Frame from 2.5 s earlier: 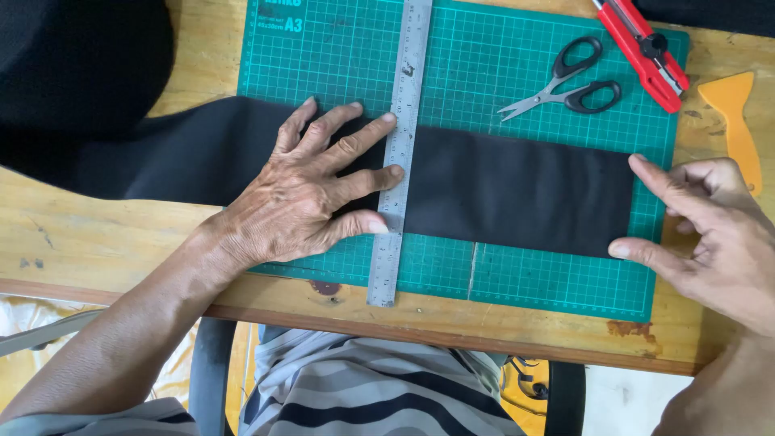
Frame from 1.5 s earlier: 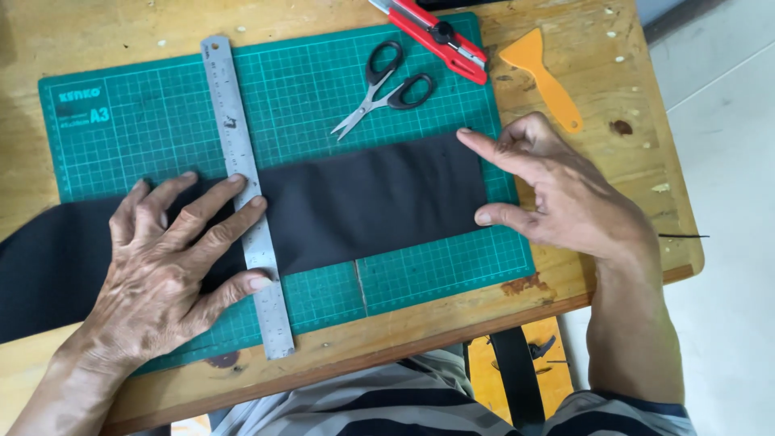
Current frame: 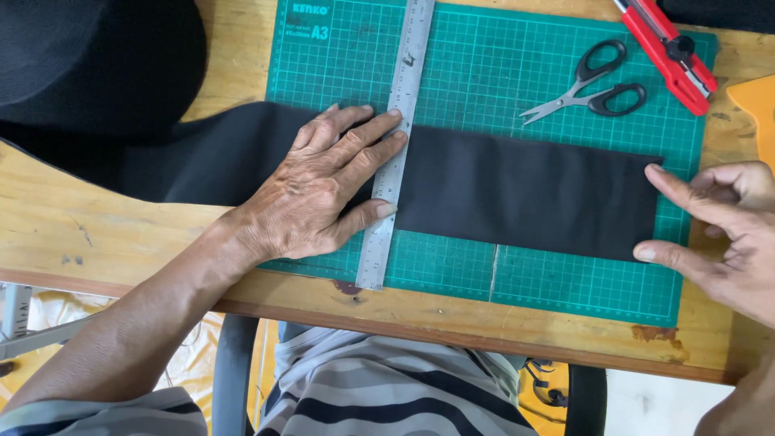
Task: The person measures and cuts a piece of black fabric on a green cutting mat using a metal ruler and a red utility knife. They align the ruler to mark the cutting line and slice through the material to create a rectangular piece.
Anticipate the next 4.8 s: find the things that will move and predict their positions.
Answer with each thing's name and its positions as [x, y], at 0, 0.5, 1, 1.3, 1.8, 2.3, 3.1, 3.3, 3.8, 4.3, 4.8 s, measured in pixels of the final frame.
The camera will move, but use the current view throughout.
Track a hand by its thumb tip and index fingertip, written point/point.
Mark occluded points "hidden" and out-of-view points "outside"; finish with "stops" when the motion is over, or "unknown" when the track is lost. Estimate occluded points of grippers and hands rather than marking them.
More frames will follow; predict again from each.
left hand: [390, 209]/[403, 136] [394, 211]/[401, 134] [392, 212]/[399, 134] [392, 211]/[401, 135] [394, 212]/[401, 136] [387, 205]/[400, 134] [389, 202]/[401, 129] [389, 203]/[401, 128] [388, 204]/[400, 132] [385, 229]/[398, 130] [386, 242]/[398, 134]

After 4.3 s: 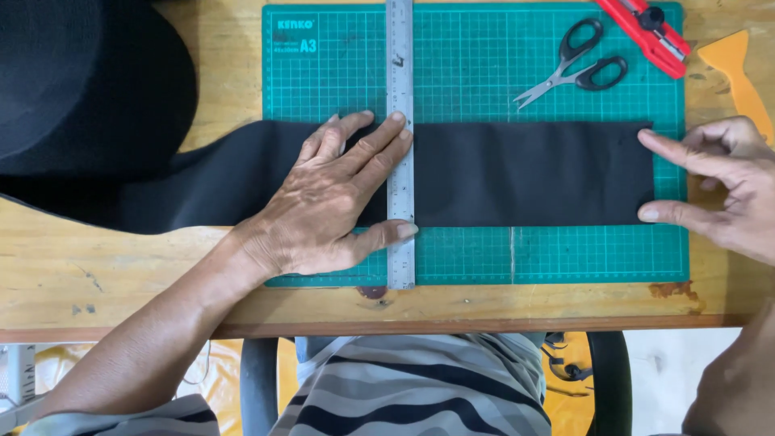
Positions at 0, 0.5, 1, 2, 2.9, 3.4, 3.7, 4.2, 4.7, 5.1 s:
left hand: [410, 229]/[407, 132] [410, 242]/[409, 136] [409, 243]/[409, 136] [406, 242]/[411, 133] [407, 244]/[410, 134] [408, 245]/[411, 135] [408, 247]/[410, 136] [406, 249]/[406, 148] [402, 219]/[393, 192] [397, 217]/[393, 190]
right hand: [649, 213]/[650, 134] [646, 211]/[650, 134] [649, 214]/[648, 135] [646, 215]/[647, 136] [646, 213]/[648, 135] [647, 214]/[652, 135] [648, 211]/[651, 134] [648, 211]/[649, 130] [647, 210]/[646, 134] [660, 196]/[650, 144]

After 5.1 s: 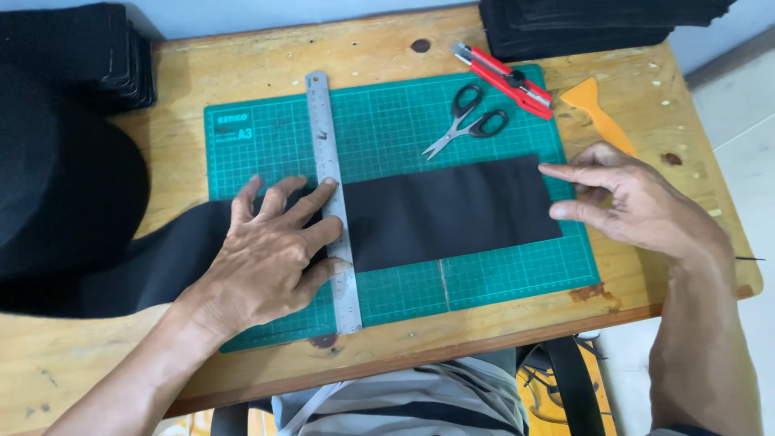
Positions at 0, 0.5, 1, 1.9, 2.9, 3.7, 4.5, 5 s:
red utility knife: [506, 81] [505, 73] [521, 61] [358, 229] [337, 228] [322, 242] [324, 276] [329, 301]
left hand: [336, 269]/[330, 246] [329, 256]/[331, 244] [334, 259]/[326, 243] [337, 265]/[331, 235] [337, 263]/[332, 235] [332, 263]/[337, 233] [341, 266]/[343, 233] [343, 264]/[342, 229]
right hand: [557, 217]/[541, 175] [524, 90]/[523, 76] [542, 88]/[521, 47] [354, 247]/[366, 191] [347, 264]/[346, 187] [343, 274]/[338, 198] [346, 304]/[337, 227] [352, 327]/[343, 250]

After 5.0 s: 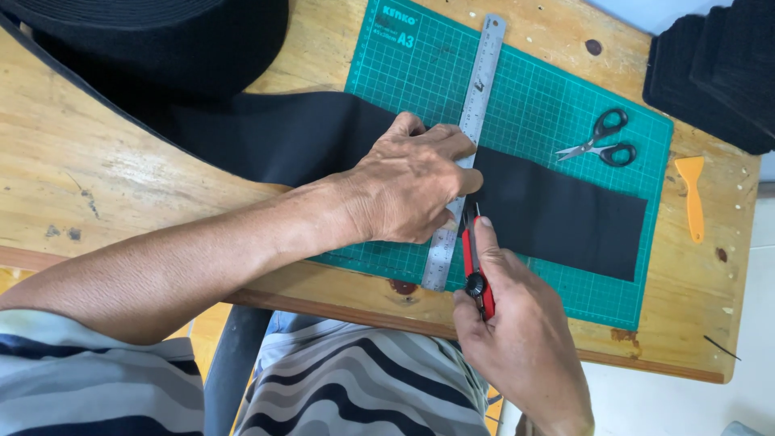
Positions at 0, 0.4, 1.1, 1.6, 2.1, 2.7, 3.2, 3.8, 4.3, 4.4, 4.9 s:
red utility knife: [476, 264] [474, 281] [468, 300] [518, 261] [501, 192] [492, 194] [489, 218] [472, 266] [463, 290] [464, 294] [526, 294]
right hand: [462, 294]/[479, 217] [463, 314]/[475, 232] [457, 337]/[472, 250] [499, 295]/[531, 215] [490, 217]/[511, 151] [484, 224]/[498, 151] [480, 250]/[495, 173] [463, 299]/[478, 221] [452, 328]/[471, 246] [452, 333]/[470, 250] [505, 323]/[536, 244]

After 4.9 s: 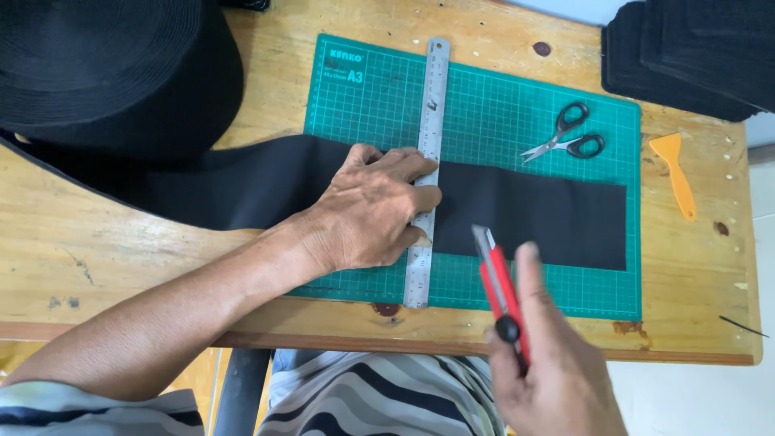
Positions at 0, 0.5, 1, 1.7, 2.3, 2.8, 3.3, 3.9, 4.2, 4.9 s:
red utility knife: [503, 299] [663, 212] [662, 227] [642, 219] [460, 210] [449, 203] [447, 206] [486, 283] [691, 218] [704, 271]
rectangular black fabric piece: [532, 217] [528, 216] [534, 226] [545, 211] [545, 211] [545, 211] [545, 211] [545, 211] [536, 215] [561, 215]
right hand: [487, 332]/[504, 248] [618, 216]/[629, 229] [608, 232]/[636, 255] [605, 232]/[649, 205] [447, 230]/[466, 174] [436, 229]/[457, 172] [437, 241]/[450, 176] [471, 310]/[481, 234] [632, 225]/[662, 229] [649, 262]/[667, 284]

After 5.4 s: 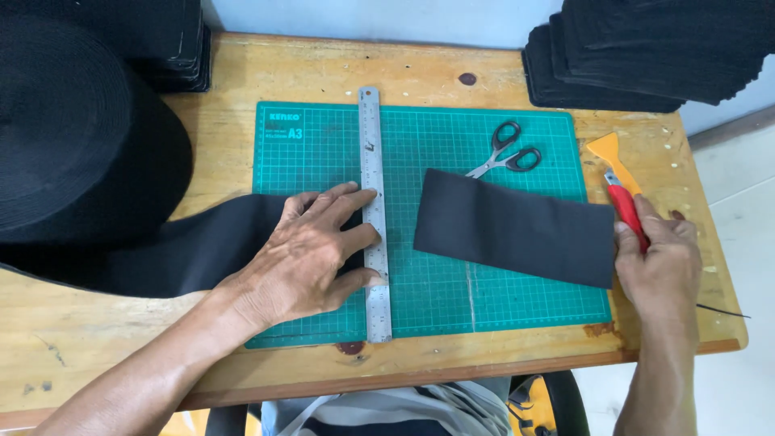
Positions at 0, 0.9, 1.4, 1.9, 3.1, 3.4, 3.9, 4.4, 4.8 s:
metal ruler: [374, 208] [344, 190] [337, 185] [339, 184] [343, 180] [345, 179] stops
rectangular black fabric piece: [515, 229] [512, 221] [483, 222] [454, 224] [417, 193] [424, 188] stops
long black fabric strip on a roll: [218, 245] [175, 206] [177, 197] [211, 184] [211, 184] [211, 184] [211, 184] [194, 182] [132, 208]
left hand: [377, 282]/[370, 249] [307, 261]/[302, 184] [310, 223]/[300, 147] [346, 216]/[334, 172] [344, 212]/[335, 169] [348, 214]/[330, 158] [363, 200]/[339, 153] [315, 188]/[311, 162] [267, 151]/[250, 145]
right hand: [621, 226]/[639, 196] [576, 248]/[619, 202] [543, 263]/[578, 225] [527, 282]/[542, 255] [424, 236]/[430, 178] [457, 208]/[469, 150] [433, 237]/[444, 187] stops

